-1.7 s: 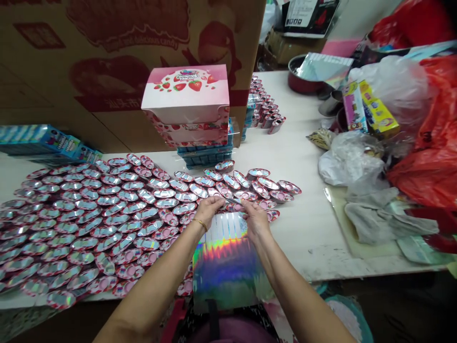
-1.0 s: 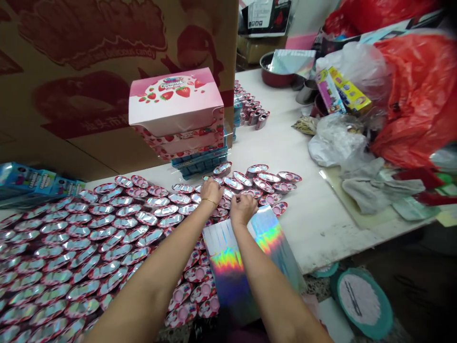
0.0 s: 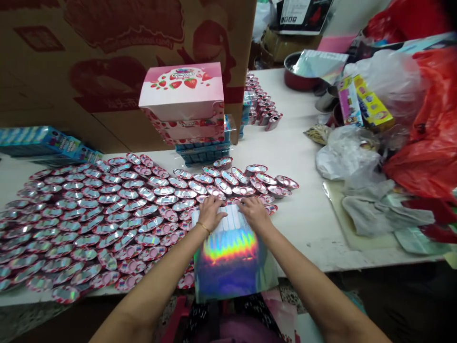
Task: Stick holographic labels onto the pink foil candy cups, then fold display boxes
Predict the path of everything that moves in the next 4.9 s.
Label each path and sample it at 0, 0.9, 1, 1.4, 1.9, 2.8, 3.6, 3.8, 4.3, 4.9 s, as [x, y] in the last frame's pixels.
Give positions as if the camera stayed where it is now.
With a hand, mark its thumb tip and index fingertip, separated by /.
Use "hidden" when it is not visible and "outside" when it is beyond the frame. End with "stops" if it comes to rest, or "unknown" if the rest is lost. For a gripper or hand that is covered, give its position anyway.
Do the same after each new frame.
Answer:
holographic label: hidden [243, 217] [246, 216] [245, 200] [243, 189] [245, 189] hidden hidden hidden hidden
holographic label: hidden hidden hidden hidden hidden hidden [260, 194] [260, 188] [260, 184] hidden
left hand: [227, 215]/[225, 206] [225, 210]/[223, 206] [225, 210]/[224, 206] [238, 199]/[238, 202] [236, 187]/[236, 189] [239, 211]/[236, 208] [255, 193]/[252, 195] [253, 185]/[251, 188] [254, 176]/[252, 177] [240, 193]/[241, 190]
right hand: [240, 210]/[235, 204] [245, 215]/[241, 216] [249, 209]/[246, 211] [252, 195]/[253, 196] [254, 189]/[252, 190] [249, 213]/[244, 207] [271, 194]/[268, 196] [271, 189]/[269, 191] [270, 186]/[264, 189] [262, 189]/[256, 180]

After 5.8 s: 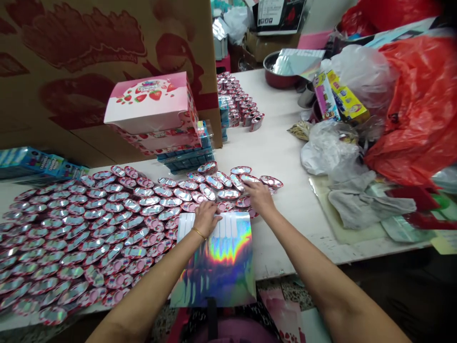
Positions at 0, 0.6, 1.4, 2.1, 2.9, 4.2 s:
holographic label: hidden hidden [247, 213] [261, 190] [260, 190] [265, 190]
left hand: [221, 218]/[220, 213] [232, 222]/[228, 214] [233, 211]/[234, 210] [252, 189]/[253, 183] [245, 204]/[241, 200] [258, 201]/[257, 205]
right hand: [248, 195]/[239, 190] [238, 219]/[237, 215] [261, 206]/[260, 209] [275, 189]/[273, 191] [264, 199]/[256, 194] [277, 200]/[275, 201]

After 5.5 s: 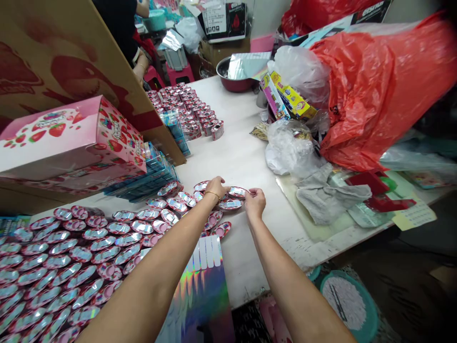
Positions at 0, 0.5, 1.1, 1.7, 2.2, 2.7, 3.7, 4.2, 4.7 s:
holographic label sheet: [189, 291] [189, 291] [173, 321] outside outside outside [169, 287] [172, 281] [172, 280]
left hand: [227, 188]/[224, 183] [170, 213]/[167, 206] [111, 321]/[112, 295] outside outside unknown
right hand: [247, 193]/[249, 191] [236, 240]/[238, 240] [184, 294]/[200, 278] outside/[190, 321] outside unknown

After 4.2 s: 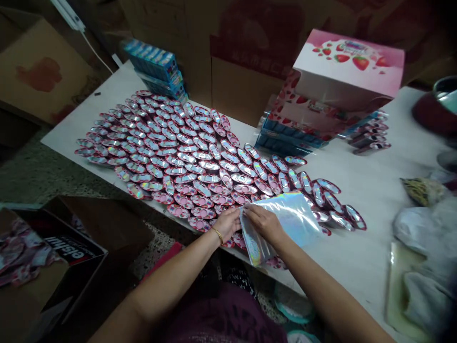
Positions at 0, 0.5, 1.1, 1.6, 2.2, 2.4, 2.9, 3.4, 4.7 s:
holographic label sheet: [281, 225] [281, 224] [274, 229] [274, 229] [274, 229] [274, 229] [277, 232] stops
holographic label: hidden hidden [233, 185] [225, 176] [227, 178] [225, 177] [226, 178] [226, 178] hidden
left hand: [244, 210]/[243, 214] [242, 207]/[243, 212] [224, 183]/[223, 185] [222, 168]/[222, 170] [224, 170]/[222, 170] [223, 169]/[222, 165] [239, 219]/[237, 215] [246, 216]/[241, 220] [239, 186]/[237, 180]
right hand: [248, 217]/[241, 210] [248, 221]/[241, 217] [240, 185]/[241, 187] [232, 182]/[229, 182] [233, 183]/[231, 182] [226, 186]/[226, 181] [252, 202]/[247, 194] [256, 220]/[252, 218] [257, 188]/[256, 190]

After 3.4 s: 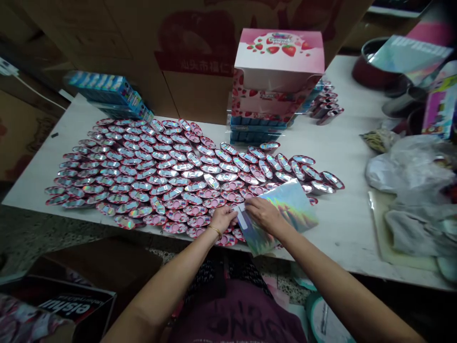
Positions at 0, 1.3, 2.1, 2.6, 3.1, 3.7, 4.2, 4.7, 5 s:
holographic label sheet: [276, 217] [273, 218] [274, 221] [276, 222] [277, 223] [277, 223] [276, 223] [273, 226] [273, 225]
holographic label: hidden hidden hidden [258, 189] [249, 176] stops
left hand: [239, 212]/[235, 216] [225, 185]/[222, 180] [240, 209]/[238, 214] [238, 200]/[238, 197] [245, 173]/[241, 177] [242, 172]/[240, 174] [244, 202]/[241, 195] [243, 196]/[242, 197] [247, 194]/[245, 191]
right hand: [249, 212]/[244, 211] [242, 182]/[242, 184] [251, 207]/[245, 202] [263, 186]/[262, 188] [263, 177]/[260, 179] [258, 181]/[256, 182] [260, 190]/[258, 186] [262, 203]/[257, 202] [278, 193]/[278, 198]

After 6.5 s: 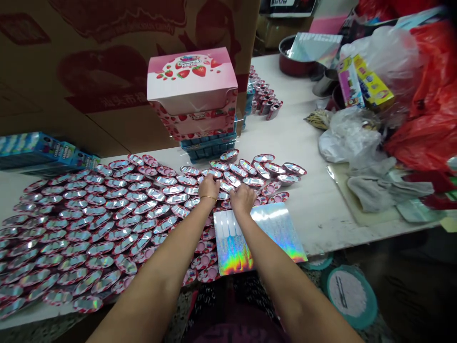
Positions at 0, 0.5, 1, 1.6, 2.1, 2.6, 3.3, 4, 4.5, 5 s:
holographic label sheet: [258, 237] [256, 244] [255, 247] stops
holographic label: hidden hidden hidden hidden hidden [246, 217] [252, 198] stops
left hand: [219, 181]/[217, 180] [233, 217]/[230, 219] [234, 232]/[231, 223] [230, 224]/[231, 220] [231, 221]/[232, 219] [230, 221]/[231, 221] [242, 197]/[241, 200] [240, 205]/[234, 203] [240, 224]/[237, 224] [241, 223]/[237, 222]
right hand: [235, 187]/[234, 190] [245, 216]/[242, 211] [239, 223]/[236, 219] [239, 228]/[236, 219] [245, 226]/[239, 219] [256, 214]/[254, 215] [262, 195]/[261, 196] [264, 193]/[261, 192] [250, 227]/[243, 224] [252, 222]/[246, 216]

